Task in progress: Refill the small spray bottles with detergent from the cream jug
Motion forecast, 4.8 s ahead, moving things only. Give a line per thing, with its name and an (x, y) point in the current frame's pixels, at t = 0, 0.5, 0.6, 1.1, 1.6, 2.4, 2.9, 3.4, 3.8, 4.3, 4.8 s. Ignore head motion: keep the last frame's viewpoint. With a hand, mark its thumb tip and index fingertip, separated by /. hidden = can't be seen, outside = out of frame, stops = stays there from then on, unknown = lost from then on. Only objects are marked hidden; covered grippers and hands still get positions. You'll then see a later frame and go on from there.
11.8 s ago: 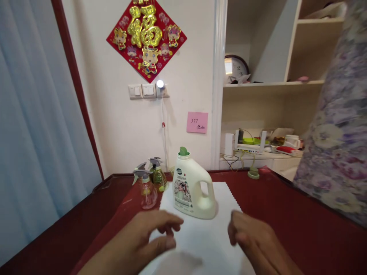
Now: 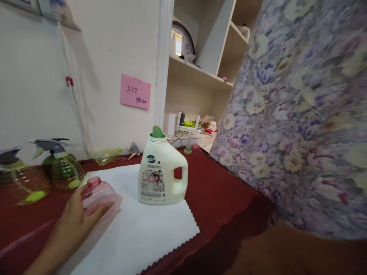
cream detergent jug: (161, 173) (161, 173) (161, 173) (161, 179) (162, 173) (156, 179) (154, 178) (147, 177) (151, 174) (148, 174) (147, 173)
left hand: (106, 198)/(90, 183) (106, 199)/(90, 184) (106, 200)/(91, 185) (106, 205)/(93, 191) (106, 210)/(95, 192) (107, 213)/(96, 193) (110, 212)/(96, 193) stops

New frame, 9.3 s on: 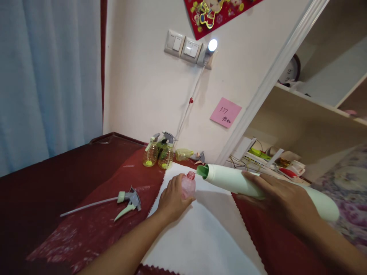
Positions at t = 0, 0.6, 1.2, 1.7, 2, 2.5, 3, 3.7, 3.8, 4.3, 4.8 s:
cream detergent jug: (256, 186) (257, 186) (257, 186) (259, 186) (259, 186) (260, 185) (256, 187) (235, 182) (231, 180) (212, 178) (218, 174)
left hand: (191, 197)/(184, 176) (191, 197)/(184, 176) (191, 197)/(183, 176) (191, 197)/(183, 175) (191, 197)/(183, 176) (191, 196)/(183, 175) (191, 196)/(184, 175) (188, 194)/(181, 175) (188, 193)/(181, 175) (184, 193)/(177, 174) (187, 190)/(177, 173)
right hand: (244, 192)/(246, 175) (243, 193)/(246, 176) (243, 193)/(246, 175) (244, 193)/(248, 175) (246, 191)/(248, 174) (247, 192)/(249, 175) (243, 193)/(246, 176) (247, 172)/(252, 164) (247, 169)/(251, 163) (231, 169)/(234, 167) (248, 179)/(254, 170)

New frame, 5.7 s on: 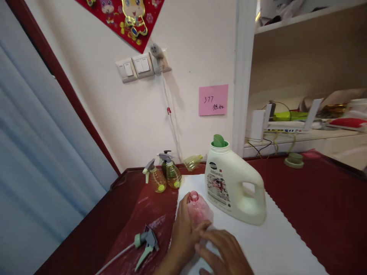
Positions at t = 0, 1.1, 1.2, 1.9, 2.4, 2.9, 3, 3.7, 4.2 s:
grey and green spray head with tube: (147, 241) (150, 241) (149, 242) (144, 175) (177, 178) (191, 189) (191, 190) (191, 193) (192, 193)
left hand: (205, 220)/(189, 195) (139, 243)/(146, 231) (139, 243)/(146, 236) (164, 167)/(150, 161) (188, 178)/(182, 169) (198, 194)/(192, 183) (197, 193)/(192, 185) stops

